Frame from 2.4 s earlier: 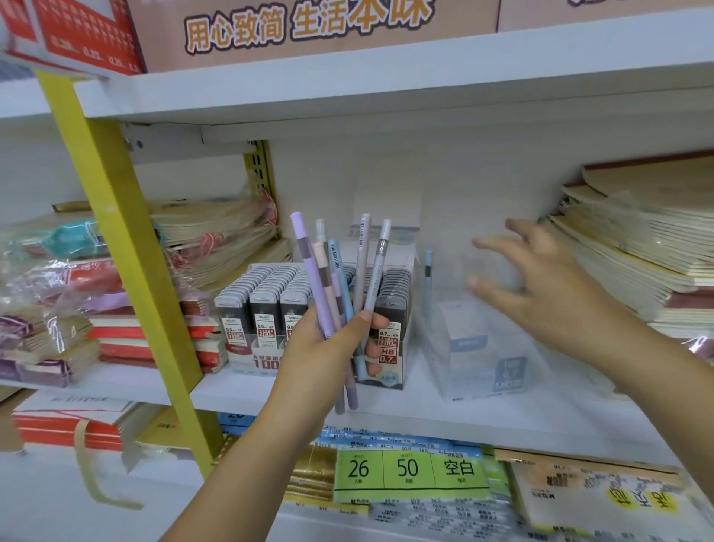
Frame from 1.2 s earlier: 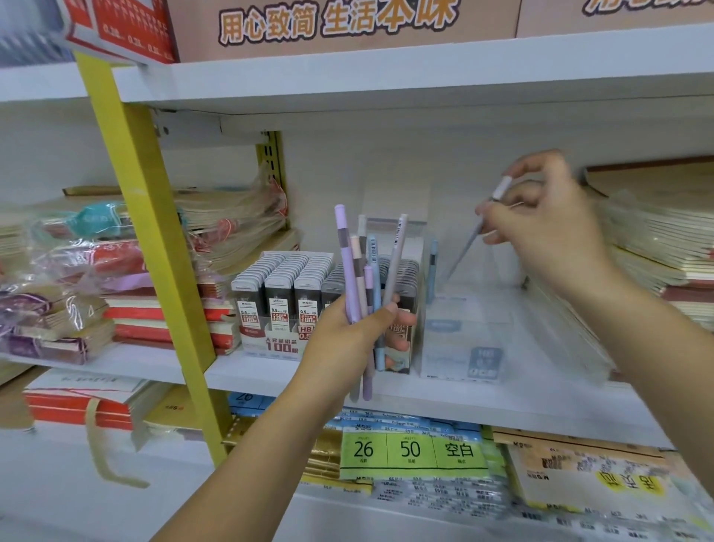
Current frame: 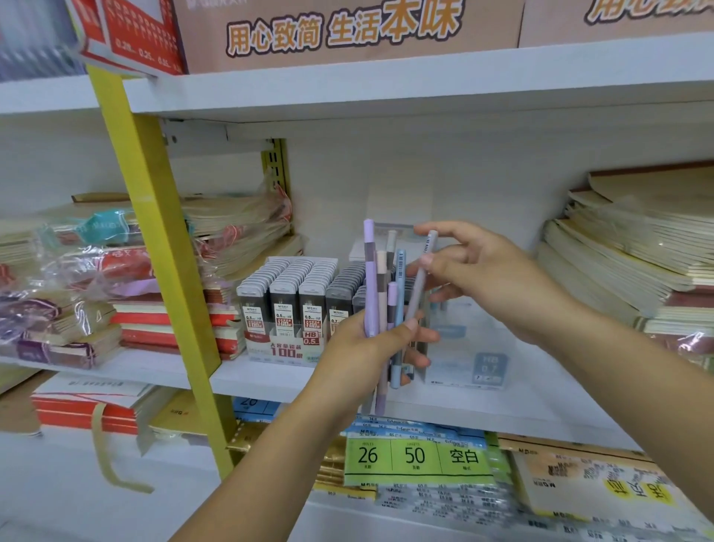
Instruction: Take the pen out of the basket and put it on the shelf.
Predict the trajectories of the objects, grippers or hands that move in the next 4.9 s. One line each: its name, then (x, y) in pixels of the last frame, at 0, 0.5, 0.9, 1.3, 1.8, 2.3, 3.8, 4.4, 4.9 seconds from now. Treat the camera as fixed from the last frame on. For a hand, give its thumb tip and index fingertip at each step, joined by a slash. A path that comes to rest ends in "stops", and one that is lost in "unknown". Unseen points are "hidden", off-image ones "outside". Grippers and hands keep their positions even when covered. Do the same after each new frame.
grey pen: (418, 285) (424, 292) (417, 279) (466, 263) (455, 271) (455, 274) hidden (455, 281) (455, 281)
light blue pen: (398, 313) (357, 294) (373, 265) (374, 279) (373, 280) (377, 282) (409, 290) (449, 269) (439, 277)
purple pen: (386, 346) (347, 330) (353, 324) (358, 318) (357, 323) (359, 325) (371, 283) (362, 332) (361, 335)
grey pen: (390, 268) (332, 262) (357, 238) (357, 252) (357, 254) (357, 257) hidden hidden hidden
purple pen: (371, 279) (320, 268) (346, 249) (347, 266) (348, 270) (350, 272) (368, 245) (356, 270) (355, 273)
purple pen: hidden hidden (336, 267) (337, 285) (339, 288) (340, 290) (353, 263) (346, 287) (344, 290)
left hand: (412, 319)/(418, 315) (373, 303)/(373, 296) (378, 285)/(380, 288) (375, 300)/(383, 308) (373, 301)/(373, 296) (378, 304)/(377, 309) (389, 281)/(388, 286) (376, 299)/(382, 296) (374, 302)/(381, 296)
right hand: (419, 256)/(411, 233) (451, 292)/(448, 278) (427, 280)/(401, 248) (463, 248)/(465, 214) (453, 257)/(456, 231) (456, 259)/(461, 237) (410, 294)/(394, 282) (447, 255)/(452, 233) (434, 263)/(445, 242)

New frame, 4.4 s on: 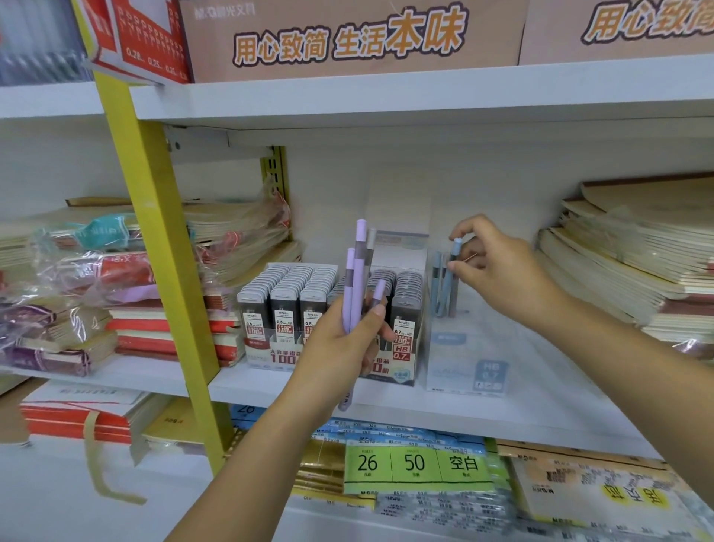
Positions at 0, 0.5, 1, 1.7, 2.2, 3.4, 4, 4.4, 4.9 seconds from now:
light blue pen: (448, 276) (438, 284) stops
purple pen: (364, 339) (362, 341) (386, 342) (486, 244) (469, 283) (470, 294) stops
grey pen: hidden hidden (391, 280) (395, 280) (390, 288) (498, 254) (462, 287) (457, 290) hidden
pale grey pen with white cap: hidden hidden hidden (385, 359) (378, 358) (390, 365) (386, 361) (393, 353) (427, 327)
purple pen: (358, 277) (356, 280) (375, 279) (384, 288) (379, 290) (386, 301) (381, 300) (387, 302) (404, 296)
purple pen: (348, 294) (346, 297) (365, 296) (372, 304) (368, 304) (378, 313) (375, 312) (376, 314) (391, 310)
left hand: (377, 305)/(383, 302) (375, 309)/(383, 303) (400, 314)/(410, 310) (407, 316)/(413, 317) (399, 319)/(410, 323) (400, 328)/(418, 331) (395, 324)/(410, 327) (397, 331)/(417, 329) (415, 330)/(435, 330)
right hand: (447, 262)/(452, 241) (434, 270)/(445, 249) (410, 272)/(401, 273) (501, 209)/(505, 189) (470, 263)/(466, 248) (515, 217)/(511, 201) (462, 263)/(468, 250) (456, 271)/(458, 260) (444, 273)/(441, 262)

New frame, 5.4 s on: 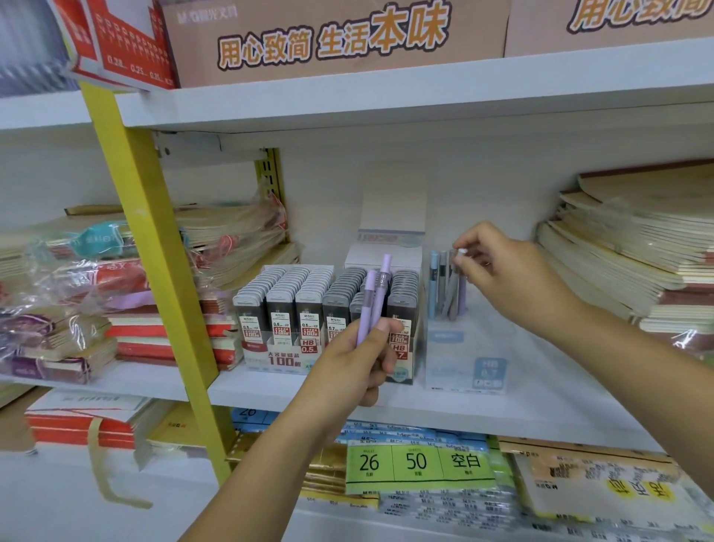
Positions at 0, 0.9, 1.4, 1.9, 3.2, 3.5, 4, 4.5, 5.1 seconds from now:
purple pen: (380, 296) (382, 298) (393, 290) (489, 256) hidden (467, 292) hidden hidden hidden
purple pen: (367, 310) (364, 312) (371, 309) (392, 307) (421, 307) (480, 267) (466, 293) stops
left hand: (382, 321)/(405, 328) (381, 326)/(403, 328) (391, 321)/(415, 320) (406, 329)/(419, 332) (434, 325)/(439, 335) (434, 341)/(420, 288) (426, 352)/(422, 311) (417, 408)/(414, 369) outside
right hand: (456, 258)/(456, 251) (434, 261)/(443, 251) (445, 253)/(432, 245) (497, 227)/(506, 214) (430, 280)/(421, 259) (490, 235)/(484, 224) (466, 273)/(463, 258) (517, 312)/(504, 290) outside

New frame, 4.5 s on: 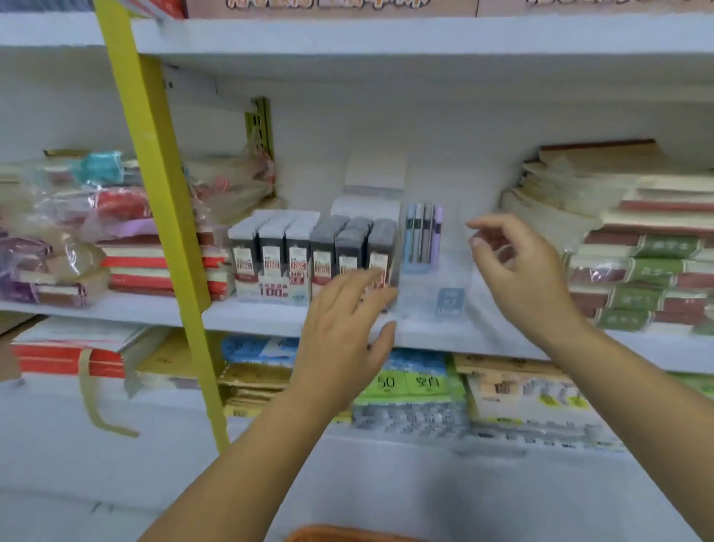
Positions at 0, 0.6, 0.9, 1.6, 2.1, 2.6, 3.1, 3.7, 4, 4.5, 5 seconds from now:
pale blue-grey pen: hidden hidden hidden hidden (368, 527) (375, 448) (361, 403) (343, 386) (383, 401) (463, 195) (418, 216)
purple pen: hidden hidden hidden hidden (358, 530) (381, 483) (365, 426) (336, 405) (350, 431) (397, 287) (386, 255)
pale pink pen: hidden hidden hidden hidden hidden hidden hidden hidden (307, 401) (341, 271) (340, 257)
bunch of pastel pens: hidden outside outside outside (325, 541) (315, 440) (314, 405) (280, 390) (297, 389) (327, 265) (326, 252)
left hand: (390, 322)/(389, 291) outside outside outside (353, 541)/outside (337, 423)/(347, 432) (353, 391)/(344, 390) (318, 368)/(313, 374) (333, 379)/(332, 375) (369, 268)/(361, 270) (364, 257)/(356, 259)
right hand: (475, 242)/(465, 222) outside outside outside outside (367, 462)/(354, 461) (369, 414)/(374, 415) (381, 408)/(376, 395) (404, 396)/(397, 384) (481, 188)/(485, 175) (419, 215)/(422, 204)

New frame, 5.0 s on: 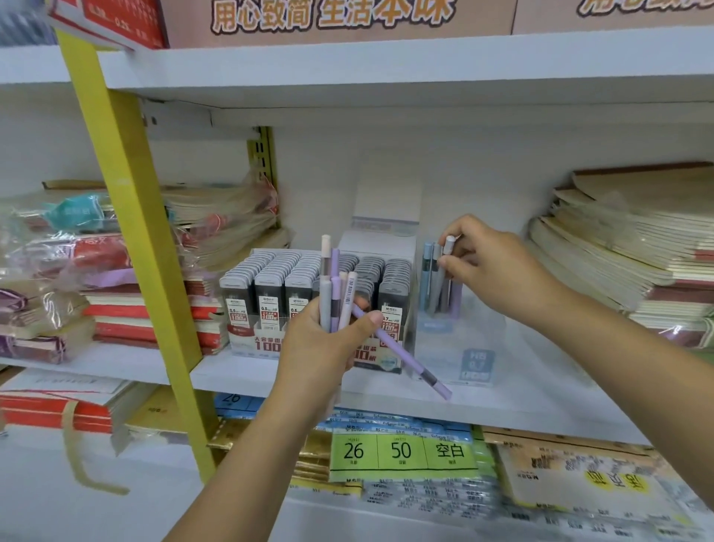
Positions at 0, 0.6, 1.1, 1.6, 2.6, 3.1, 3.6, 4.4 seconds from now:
purple pen: (402, 353) (403, 342) (448, 287) (467, 283) stops
pale pink pen: (346, 313) (338, 315) (364, 313) (385, 325) (409, 320) (401, 314) (491, 238) (475, 272)
pale pink pen: hidden hidden hidden hidden (397, 319) (349, 301) (389, 289) (407, 298)
bunch of pastel pens: (329, 307) (320, 309) (347, 307) (371, 313) (384, 318) (334, 297) (375, 288) (394, 293)
left hand: (375, 312)/(365, 315) (368, 304)/(362, 306) (390, 303)/(384, 305) (397, 301)/(399, 323) (416, 313)/(426, 322) (373, 310)/(375, 311) (392, 288)/(394, 300) (410, 298)/(426, 297)
right hand: (439, 258)/(442, 246) (443, 250)/(440, 246) (481, 276)/(471, 264) (463, 260)/(461, 259) (415, 296)/(409, 288) (410, 323)/(397, 302) (492, 223)/(496, 180) (476, 255)/(475, 236)

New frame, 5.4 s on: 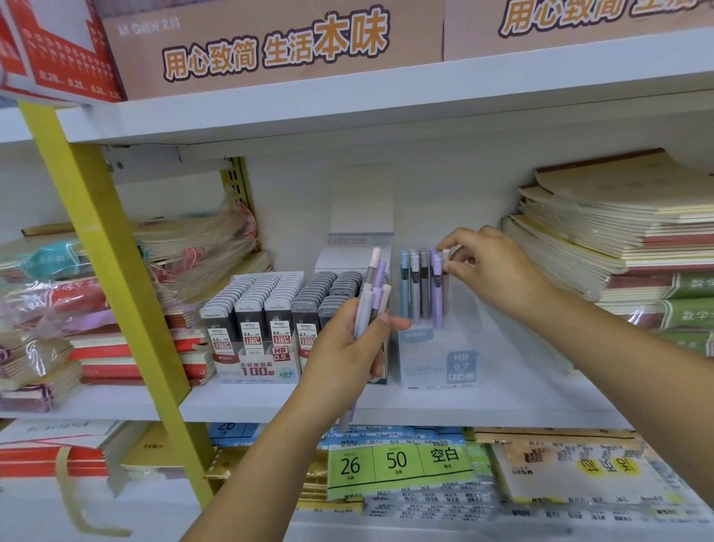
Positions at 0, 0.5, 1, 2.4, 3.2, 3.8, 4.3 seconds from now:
pale pink pen: (380, 313) (380, 317) (418, 300) (446, 276) (443, 286) hidden hidden
purple pen: hidden hidden hidden (383, 313) (380, 324) (419, 295) (448, 289)
bunch of pastel pens: (367, 307) (364, 315) (363, 323) (372, 308) (364, 313) (363, 321) (369, 310)
left hand: (384, 311)/(398, 309) (388, 313)/(397, 309) (391, 331)/(392, 332) (391, 315)/(399, 302) (390, 317)/(400, 313) (391, 330)/(403, 325) (385, 315)/(405, 319)

